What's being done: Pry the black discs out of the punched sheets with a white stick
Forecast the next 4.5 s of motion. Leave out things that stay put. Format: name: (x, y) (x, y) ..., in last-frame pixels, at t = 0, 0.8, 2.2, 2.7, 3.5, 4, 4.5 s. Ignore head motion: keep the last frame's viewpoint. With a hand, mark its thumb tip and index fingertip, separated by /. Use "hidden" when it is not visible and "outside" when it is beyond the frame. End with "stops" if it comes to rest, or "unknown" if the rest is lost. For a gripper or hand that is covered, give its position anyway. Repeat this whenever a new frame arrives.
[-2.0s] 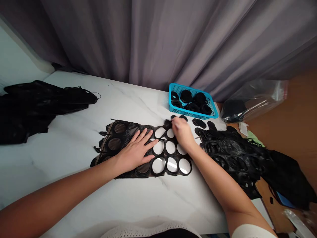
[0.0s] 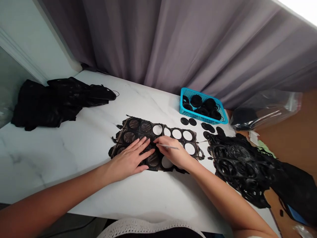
white stick: (168, 146) (169, 142) (168, 163) (188, 137) (153, 161) (169, 131) (155, 138)
left hand: (148, 166)/(155, 150) (148, 167)/(154, 152) (143, 189)/(154, 171) (143, 189)/(154, 173) (132, 190)/(138, 170) (131, 189)/(138, 171) (137, 165)/(142, 150)
right hand: (158, 143)/(154, 145) (156, 148)/(157, 151) (155, 168)/(159, 173) (177, 136)/(173, 137) (139, 166)/(142, 171) (157, 133)/(156, 137) (144, 144)/(144, 146)

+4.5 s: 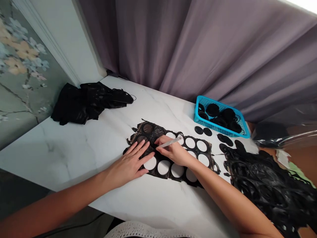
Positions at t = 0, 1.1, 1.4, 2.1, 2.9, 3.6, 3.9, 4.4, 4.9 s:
white stick: (169, 143) (188, 124) (171, 130) (170, 129) (163, 127) (157, 125) (159, 126) (161, 127) (153, 140)
black disc: (158, 141) (174, 124) (179, 124) stops
black disc: hidden hidden hidden hidden hidden (144, 128) (145, 129) (168, 118) (168, 118)
left hand: (149, 167)/(155, 153) (152, 163)/(156, 149) (154, 152)/(158, 138) (152, 154)/(157, 140) (146, 148)/(147, 133) (144, 149)/(146, 137) (144, 149)/(145, 137) (140, 155)/(142, 140) (137, 165)/(139, 151)
right hand: (158, 147)/(158, 149) (177, 122)/(176, 124) (160, 133)/(160, 135) (160, 135)/(162, 138) (156, 122)/(154, 126) (147, 130)/(149, 132) (146, 134)/(145, 136) (156, 125)/(155, 128) (142, 146)/(145, 149)

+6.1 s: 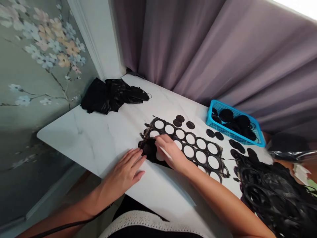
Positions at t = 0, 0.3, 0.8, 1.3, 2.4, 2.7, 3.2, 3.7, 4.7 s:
white stick: (165, 152) (163, 151) (158, 168) (316, 183) (239, 194) (225, 196) (240, 170) (225, 180) (266, 158)
black disc: (149, 149) (146, 151) (146, 150) (258, 158) hidden hidden hidden hidden hidden
left hand: (144, 168)/(147, 157) (143, 171)/(147, 159) (143, 171)/(147, 162) (142, 162)/(146, 155) (198, 183)/(213, 180) (196, 183)/(212, 179) (204, 178)/(212, 169) (200, 178)/(212, 170) (202, 177)/(214, 173)
right hand: (159, 144)/(157, 149) (151, 154)/(155, 159) (148, 158)/(147, 161) (275, 165)/(280, 178) (221, 183)/(223, 187) (228, 178)/(223, 178) (222, 163)/(225, 167) (218, 165)/(214, 163) (250, 151)/(248, 155)

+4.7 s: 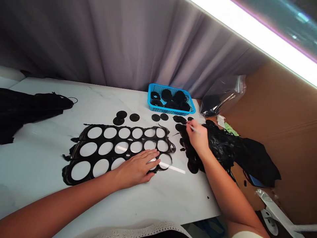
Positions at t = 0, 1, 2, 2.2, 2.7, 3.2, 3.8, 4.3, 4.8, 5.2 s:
white stick: (194, 129) (172, 139) (162, 133) (162, 134) (167, 130) (169, 130) (163, 136) (160, 141) (167, 130) (185, 122)
thin black rings: hidden (160, 133) (149, 134) (148, 133) (154, 128) (153, 133) (147, 134) (147, 136) (156, 125) (165, 125)
left hand: (152, 174)/(161, 163) (157, 156)/(159, 143) (145, 156)/(147, 143) stops
right hand: (184, 128)/(184, 131) (161, 139)/(162, 142) (150, 137)/(155, 139) (150, 137)/(154, 140) (157, 130)/(160, 134) (154, 132)/(160, 135) (150, 138)/(155, 141) (150, 141)/(154, 144) (162, 125)/(160, 125) (170, 122)/(176, 126)

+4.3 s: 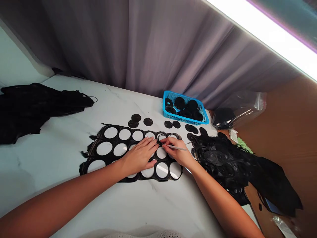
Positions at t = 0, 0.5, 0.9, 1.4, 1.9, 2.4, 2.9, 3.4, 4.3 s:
white stick: (174, 147) (180, 137) (201, 131) (178, 118) (182, 107) (194, 154) (182, 157) (206, 151) (175, 164)
thin black rings: (161, 140) (170, 131) (180, 131) (161, 124) (153, 114) (167, 154) (166, 156) hidden hidden
left hand: (156, 160)/(159, 147) (156, 160)/(159, 148) (156, 160)/(160, 149) (165, 153)/(169, 143) (164, 147)/(170, 135) (160, 158)/(167, 146) (162, 153)/(166, 147) (154, 178)/(164, 167) (155, 182)/(164, 169)
right hand: (164, 145)/(167, 149) (176, 132)/(174, 131) (186, 129)/(191, 134) (162, 119)/(171, 122) (160, 109)/(170, 114) (183, 149)/(185, 151) (181, 153)/(184, 156) (185, 149)/(189, 154) (163, 162)/(165, 166)

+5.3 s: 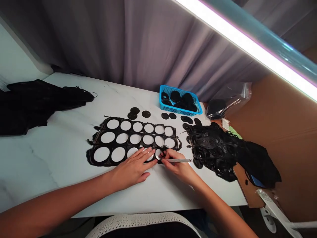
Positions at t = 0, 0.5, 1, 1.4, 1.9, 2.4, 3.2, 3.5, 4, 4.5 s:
white stick: (176, 160) (172, 169) (192, 137) (163, 159) (163, 164) (186, 132) (161, 144) (160, 149) (176, 122) (171, 124)
left hand: (148, 173)/(159, 163) (148, 173)/(158, 163) (144, 174)/(156, 161) (137, 177)/(145, 163) (137, 178)/(145, 164) (134, 179)/(144, 166) (141, 162)/(146, 150) (141, 162)/(146, 150) (138, 162)/(145, 150) (149, 159)/(155, 145)
right hand: (163, 160)/(170, 164) (161, 163)/(163, 168) (176, 134)/(182, 140) (150, 161)/(158, 164) (150, 164)/(155, 167) (175, 129)/(178, 135) (149, 146)/(155, 149) (148, 150)/(152, 153) (165, 121)/(170, 126) (161, 126)/(165, 128)

